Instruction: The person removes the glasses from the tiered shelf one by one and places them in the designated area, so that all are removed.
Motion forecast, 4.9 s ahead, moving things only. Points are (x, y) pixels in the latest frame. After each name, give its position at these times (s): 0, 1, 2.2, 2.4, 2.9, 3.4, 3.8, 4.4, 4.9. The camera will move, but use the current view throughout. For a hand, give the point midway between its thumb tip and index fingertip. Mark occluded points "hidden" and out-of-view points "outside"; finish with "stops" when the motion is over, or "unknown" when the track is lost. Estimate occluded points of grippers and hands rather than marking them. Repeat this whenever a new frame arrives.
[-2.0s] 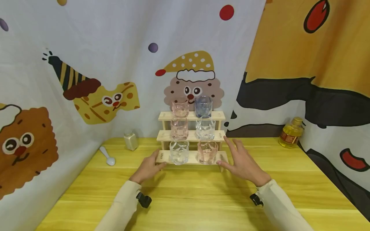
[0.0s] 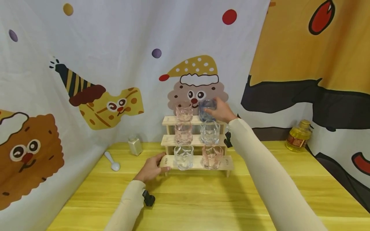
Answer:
blue-gray glass tumbler: (207, 111) (208, 111) (221, 109) (229, 110) (247, 116) (247, 131) (245, 138) (241, 145) (241, 146)
right hand: (210, 104) (209, 104) (223, 100) (231, 102) (250, 108) (248, 123) (245, 132) (242, 139) (241, 141)

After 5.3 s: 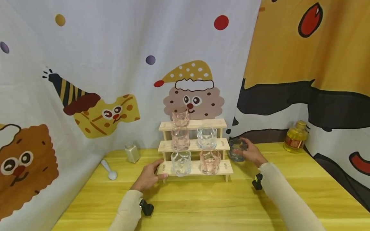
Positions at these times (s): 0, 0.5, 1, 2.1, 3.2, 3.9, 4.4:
right hand: (238, 144) (239, 140) (236, 121) (184, 110) (181, 110) (183, 111) (186, 108)

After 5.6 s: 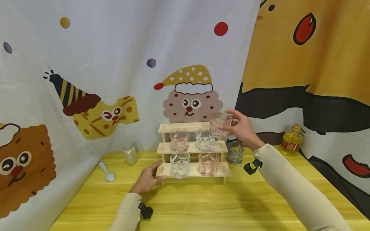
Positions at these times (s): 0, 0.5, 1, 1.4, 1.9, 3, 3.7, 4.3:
pink glass tumbler: (220, 124) (238, 135) (248, 147) (252, 150) (255, 155) (253, 154) stops
right hand: (223, 118) (242, 130) (251, 142) (256, 147) (258, 152) (257, 151) (256, 150) (250, 141)

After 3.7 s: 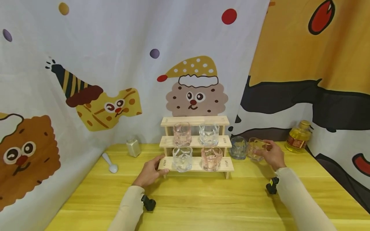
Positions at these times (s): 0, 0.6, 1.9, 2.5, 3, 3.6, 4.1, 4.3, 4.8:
clear glass tumbler: (209, 135) (209, 135) (208, 134) (208, 134) (209, 133) (209, 133) (210, 134) (211, 134) (217, 131)
right hand: (260, 146) (255, 136) (210, 127) (209, 126) (208, 126) (209, 127) (209, 127) (210, 126) (217, 123)

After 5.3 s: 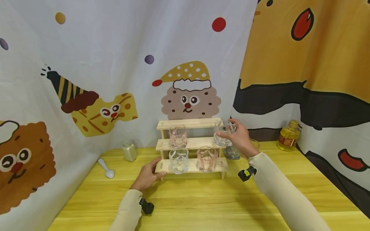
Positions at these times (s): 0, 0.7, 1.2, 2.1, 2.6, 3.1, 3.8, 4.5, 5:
clear glass tumbler: (224, 134) (244, 139) (259, 143) (273, 150) (268, 151) stops
right hand: (224, 125) (244, 130) (260, 136) (277, 143) (273, 144) (272, 143) (263, 134) (216, 128) (190, 127)

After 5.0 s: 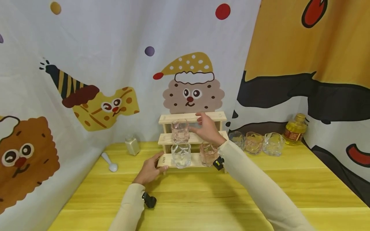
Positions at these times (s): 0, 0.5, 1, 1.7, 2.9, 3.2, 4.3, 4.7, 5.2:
pink glass tumbler: (180, 132) (180, 132) (180, 131) (182, 129) (226, 128) (237, 131) (243, 154) (241, 158) (240, 158)
right hand: (193, 121) (184, 121) (179, 124) (181, 122) (227, 119) (237, 123) (243, 148) (242, 152) (241, 153)

